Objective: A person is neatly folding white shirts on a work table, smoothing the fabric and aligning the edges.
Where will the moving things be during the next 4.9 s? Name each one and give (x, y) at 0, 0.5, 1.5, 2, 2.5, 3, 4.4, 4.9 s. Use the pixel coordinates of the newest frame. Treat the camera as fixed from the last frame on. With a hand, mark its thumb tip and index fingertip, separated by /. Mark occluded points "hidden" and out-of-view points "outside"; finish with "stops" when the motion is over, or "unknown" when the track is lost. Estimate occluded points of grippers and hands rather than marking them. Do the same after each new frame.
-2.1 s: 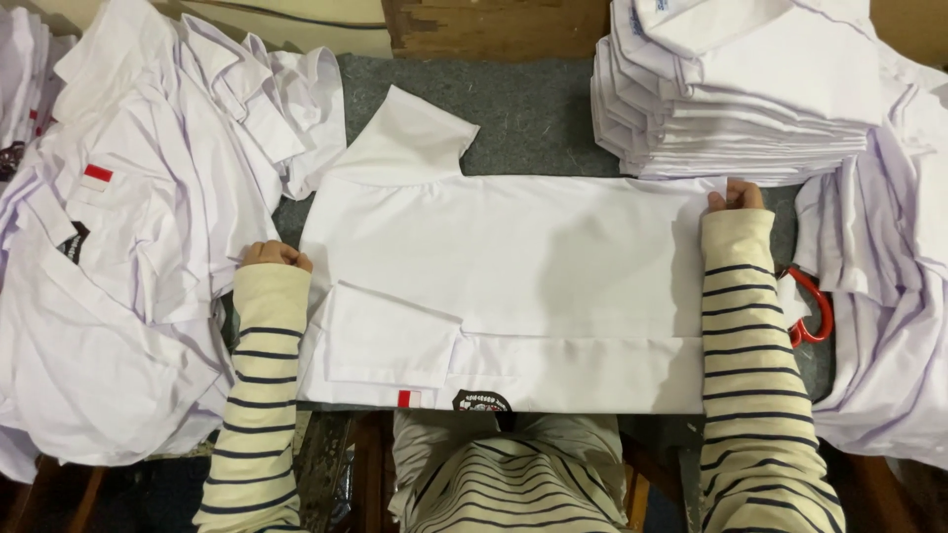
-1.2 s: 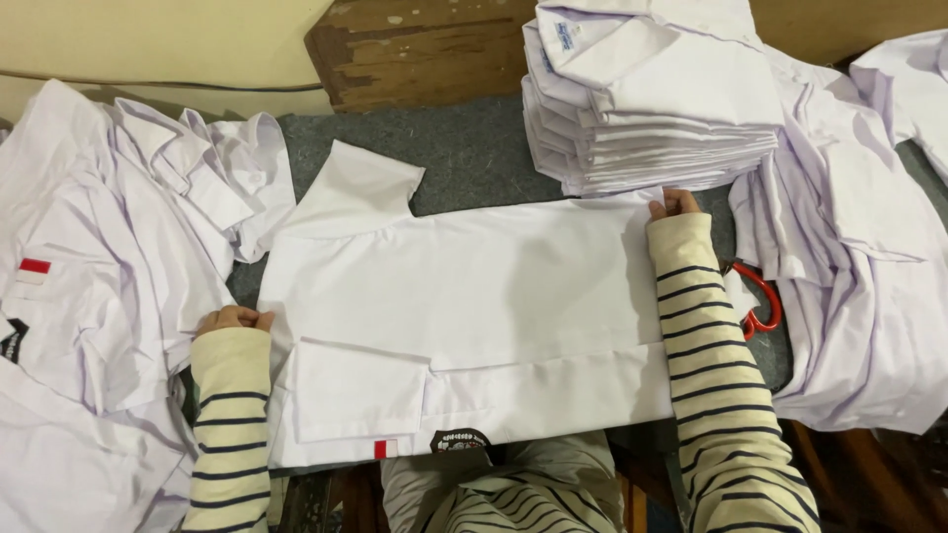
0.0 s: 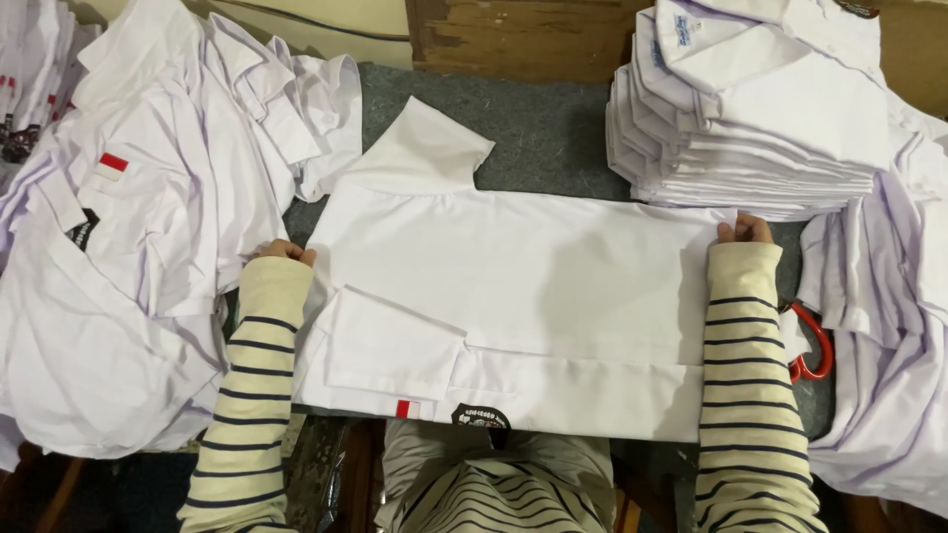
white short-sleeved shirt with badge: (507, 308) (505, 308) (507, 311) (512, 310) (509, 308) (517, 309) (516, 337) (510, 338)
left hand: (313, 255)/(300, 260) (310, 269)/(304, 259) (317, 280)/(295, 263) (314, 272)/(300, 261) (329, 211)/(320, 203) (351, 188)/(337, 182) (309, 290)/(305, 290) (304, 305)/(300, 307)
right hand: (722, 224)/(733, 219) (725, 225)/(733, 219) (726, 227)/(733, 224) (727, 225)/(734, 221) (725, 226)/(730, 220) (741, 219)/(740, 215) (758, 333)/(750, 327) (744, 343)/(732, 336)

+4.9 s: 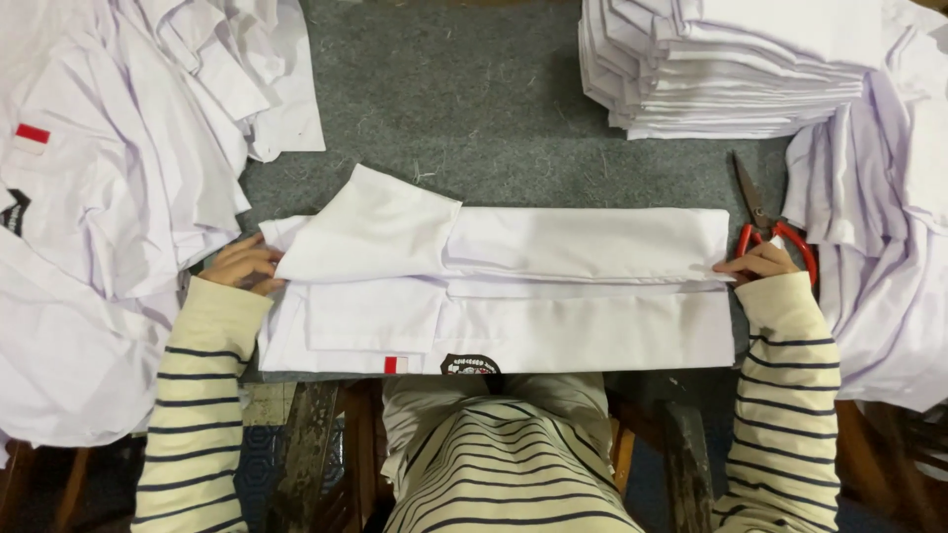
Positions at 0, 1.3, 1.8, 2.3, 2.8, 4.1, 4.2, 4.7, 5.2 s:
white short-sleeved shirt with badge: (498, 289) (507, 257) (506, 254) (499, 258) (494, 255) (504, 250) (500, 252) (507, 244) (507, 244)
left hand: (280, 276)/(275, 278) (278, 172)/(280, 166) (285, 182)/(284, 174) (281, 189)/(274, 178) (281, 190)/(276, 177) (327, 300)/(351, 257) (321, 258)/(336, 232) (474, 225)/(472, 183) (471, 231)/(471, 186)
right hand: (734, 271)/(721, 265) (710, 177)/(713, 174) (711, 176)/(712, 174) (711, 178)/(710, 175) (697, 178)/(711, 171) (705, 174)/(727, 157) (704, 173)/(736, 145) (533, 163)/(510, 151) (768, 167)/(738, 149)

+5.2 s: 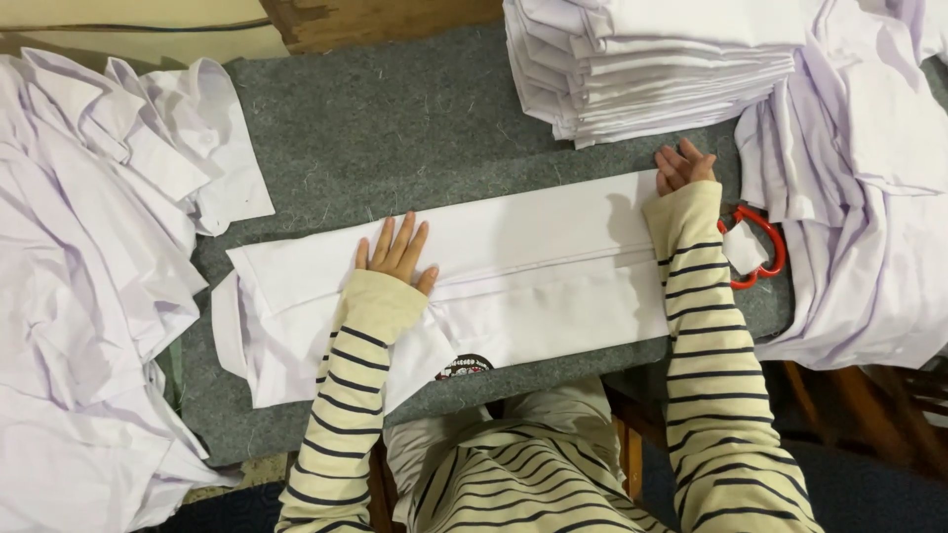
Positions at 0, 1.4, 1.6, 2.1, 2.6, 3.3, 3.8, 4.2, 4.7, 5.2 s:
white short-sleeved shirt with badge: (456, 284) (462, 282) (460, 286) (469, 285) (467, 286) (465, 284) (479, 278) stops
left hand: (433, 273)/(425, 227) (257, 362)/(240, 364) (258, 363)/(247, 377) (252, 376)/(257, 389) (246, 386)/(240, 392) (235, 297)/(221, 297) (251, 259)/(239, 263) (253, 259)/(242, 261) (254, 256)/(244, 261) (247, 250)/(241, 260)
right hand: (717, 155)/(685, 140) (384, 241)/(370, 219) (273, 256)/(261, 232) (259, 234)/(270, 228) (254, 218)/(263, 225) (253, 229)/(262, 227) (252, 228)/(262, 228) (258, 223)/(268, 226) stops

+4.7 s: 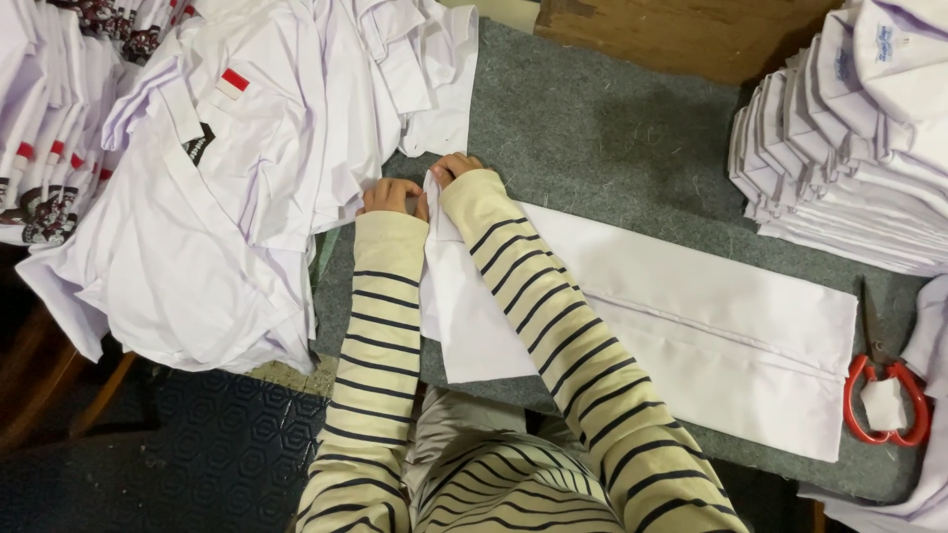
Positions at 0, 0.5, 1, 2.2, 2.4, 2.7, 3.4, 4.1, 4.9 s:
white short-sleeved shirt with badge: (615, 311) (612, 310) (614, 312) (615, 313) (615, 312) (617, 311) (618, 314) (583, 301) (583, 301)
left hand: (425, 196)/(415, 197) (425, 189)/(415, 195) (417, 192)/(409, 194) (421, 192)/(414, 193) (419, 194)/(411, 192) (432, 236)/(414, 232) (422, 232)/(418, 242) (463, 228)/(455, 185) (458, 231)/(450, 187)
right hand: (434, 165)/(436, 174) (433, 167)/(435, 172) (431, 167)/(433, 169) (431, 168)/(430, 170) (425, 170)/(432, 175) (422, 172)/(434, 176) (417, 176)/(436, 174) (659, 211)/(625, 184) (755, 263)/(749, 234)

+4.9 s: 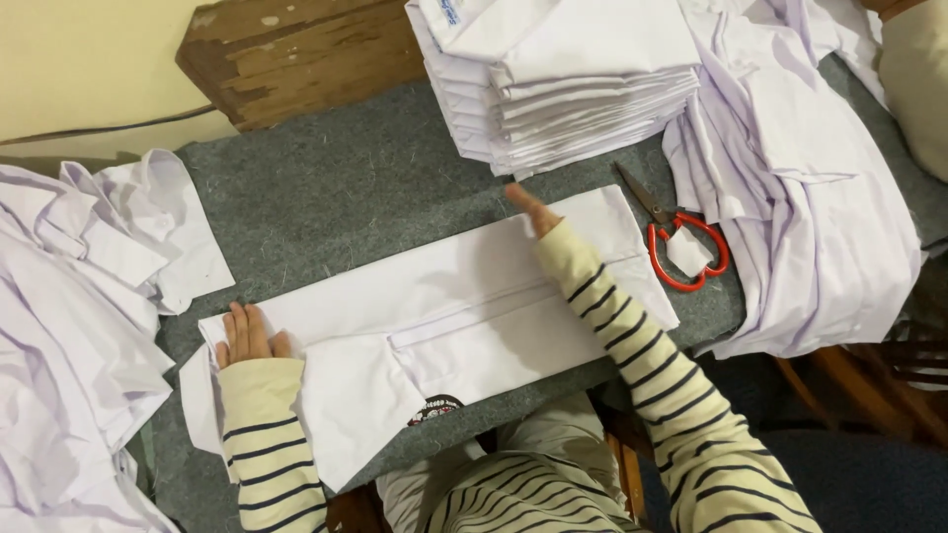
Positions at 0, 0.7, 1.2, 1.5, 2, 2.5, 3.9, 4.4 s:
left hand: (284, 339)/(251, 308) (285, 341)/(249, 310) (272, 338)/(232, 309) (272, 337)/(243, 310) (273, 344)/(240, 313) (277, 345)/(229, 312) (274, 362)/(234, 343) (263, 366)/(239, 358)
right hand: (527, 211)/(519, 186) (637, 177)/(614, 162) (602, 196)/(605, 185) (614, 195)/(622, 182) (573, 238)/(588, 194) (573, 232)/(599, 190) (378, 297)/(381, 284) (369, 312)/(378, 289)

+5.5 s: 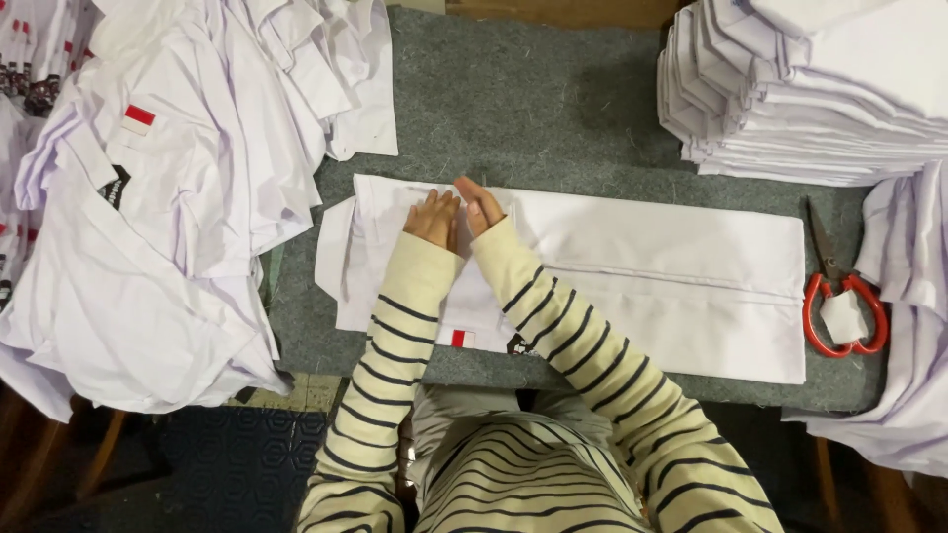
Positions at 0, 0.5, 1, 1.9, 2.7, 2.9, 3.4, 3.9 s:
left hand: (454, 223)/(455, 199) (450, 232)/(430, 193) (447, 237)/(428, 195) (443, 240)/(427, 195) (344, 304)/(337, 303) (351, 301)/(342, 311) (348, 303)/(339, 313) (354, 267)/(337, 264)
right hand: (474, 203)/(465, 178) (522, 195)/(512, 174) (642, 212)/(619, 193) (828, 234)/(805, 212) (400, 188)/(389, 170) (376, 175)/(377, 162) (374, 177)/(383, 169) (372, 199)/(360, 159)

